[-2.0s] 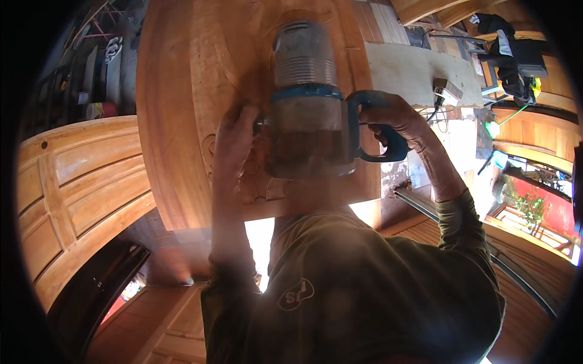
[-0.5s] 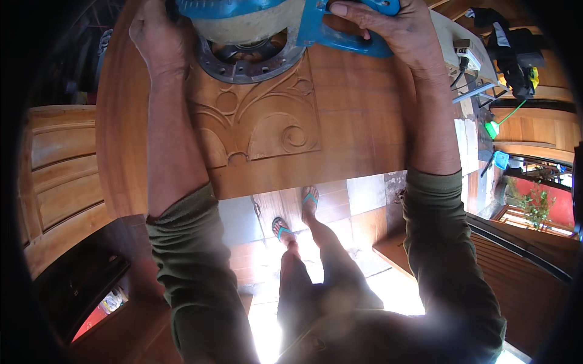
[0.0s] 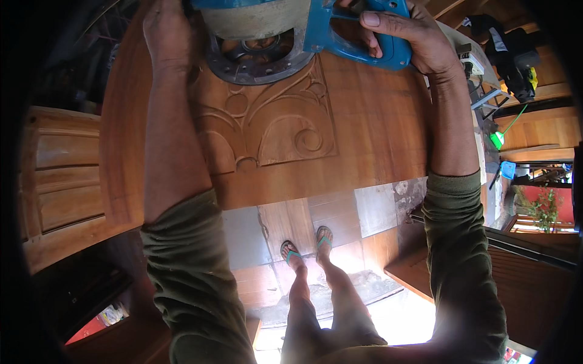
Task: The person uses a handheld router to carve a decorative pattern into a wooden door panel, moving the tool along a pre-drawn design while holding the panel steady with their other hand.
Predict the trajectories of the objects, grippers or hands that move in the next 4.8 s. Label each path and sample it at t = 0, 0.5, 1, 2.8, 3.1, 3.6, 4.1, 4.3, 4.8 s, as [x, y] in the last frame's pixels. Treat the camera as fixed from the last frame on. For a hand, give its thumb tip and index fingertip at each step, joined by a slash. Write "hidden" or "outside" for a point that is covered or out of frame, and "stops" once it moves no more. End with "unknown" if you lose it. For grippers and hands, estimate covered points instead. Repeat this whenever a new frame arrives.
blue and silver handheld router: [264, 20] [260, 18] [257, 24] [260, 24] [260, 28] [260, 34] [263, 36] [264, 38] [268, 36]
left hand: outside outside outside [149, 11]/[160, 10] [147, 12]/[172, 10] [153, 17]/[166, 15] [145, 22]/[173, 17] [147, 25]/[160, 20] [146, 18]/[160, 15]
right hand: [357, 16]/[347, 0] [361, 26]/[340, 6] [366, 30]/[343, 20] [367, 35]/[356, 27] [367, 42]/[358, 31] [367, 44]/[357, 37] [371, 46]/[362, 39] [375, 49]/[364, 39] [379, 49]/[368, 37]

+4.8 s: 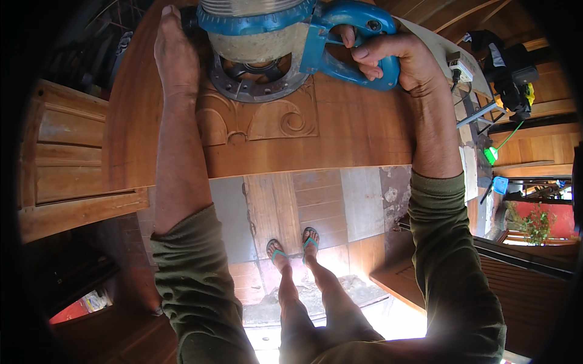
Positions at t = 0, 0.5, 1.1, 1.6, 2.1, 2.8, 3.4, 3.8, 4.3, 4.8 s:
left hand: [167, 13]/[177, 11] [167, 12]/[176, 13] [169, 15]/[171, 14] [170, 14]/[173, 13] [171, 13]/[175, 12] [167, 17]/[172, 12] [168, 16]/[185, 19] [163, 20]/[177, 26] [155, 23]/[175, 11] [157, 20]/[169, 13]
right hand: [358, 55]/[351, 45] [361, 54]/[353, 43] [365, 55]/[359, 48] [371, 56]/[360, 47] [375, 58]/[364, 47] [375, 58]/[362, 47] [371, 58]/[359, 49] [368, 57]/[355, 48] [372, 57]/[358, 40] [367, 54]/[353, 45]

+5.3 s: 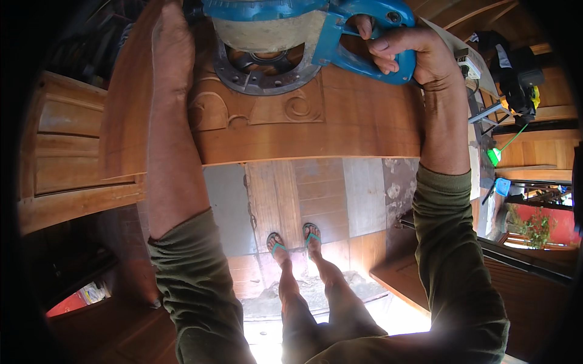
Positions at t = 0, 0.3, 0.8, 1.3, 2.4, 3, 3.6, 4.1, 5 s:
left hand: outside outside outside outside outside outside [136, 31]/[165, 16] [174, 0]/outside [179, 1]/outside
right hand: [380, 47]/[366, 38] [380, 47]/[367, 36] [378, 43]/[366, 35] [380, 45]/[367, 37] [393, 42]/[377, 31] [398, 42]/[377, 30] [385, 41]/[364, 31] [383, 50]/[371, 30] [395, 47]/[366, 20]

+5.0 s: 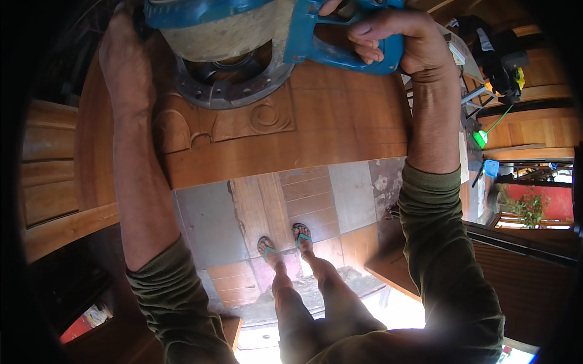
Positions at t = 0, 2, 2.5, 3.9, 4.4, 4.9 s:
left hand: [131, 15]/[131, 5] [139, 22]/[136, 1] [124, 11]/[136, 1] [107, 36]/[133, 22] [125, 5]/outside [102, 30]/[134, 17]
right hand: [367, 34]/[331, 6] outside outside/[318, 4] [386, 6]/[335, 12] [391, 3]/[348, 5] [386, 14]/[334, 15]

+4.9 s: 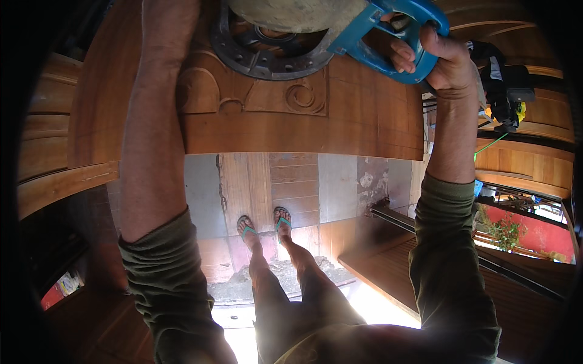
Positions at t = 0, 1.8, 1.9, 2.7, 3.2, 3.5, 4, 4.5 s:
blue and silver handheld router: [296, 20] [166, 62] [157, 71] outside outside outside outside [314, 14]
black power cord: [429, 123] [350, 137] [352, 142] [424, 118] stops
left hand: outside [167, 18]/[161, 10] [166, 19]/[159, 11] outside/[158, 4] outside outside outside outside
right hand: [436, 38]/[383, 20] [406, 113]/[406, 103] [400, 122]/[401, 113] [400, 60]/[385, 9] [378, 76]/[368, 24] [399, 40]/outside [378, 3]/outside outside

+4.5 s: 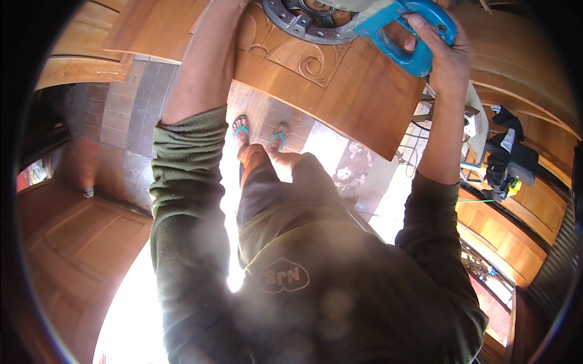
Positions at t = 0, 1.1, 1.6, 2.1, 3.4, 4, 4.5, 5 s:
blue and silver handheld router: [351, 13] [338, 10] [330, 7] outside [334, 1] [328, 2] [334, 5] [335, 4]
right hand: [408, 19]/[414, 6] [403, 48]/[399, 35] [411, 57]/[392, 31] [406, 51]/[401, 40] [404, 53]/[399, 46] [400, 53]/[395, 44] [402, 56]/[397, 47] [401, 51]/[393, 41]

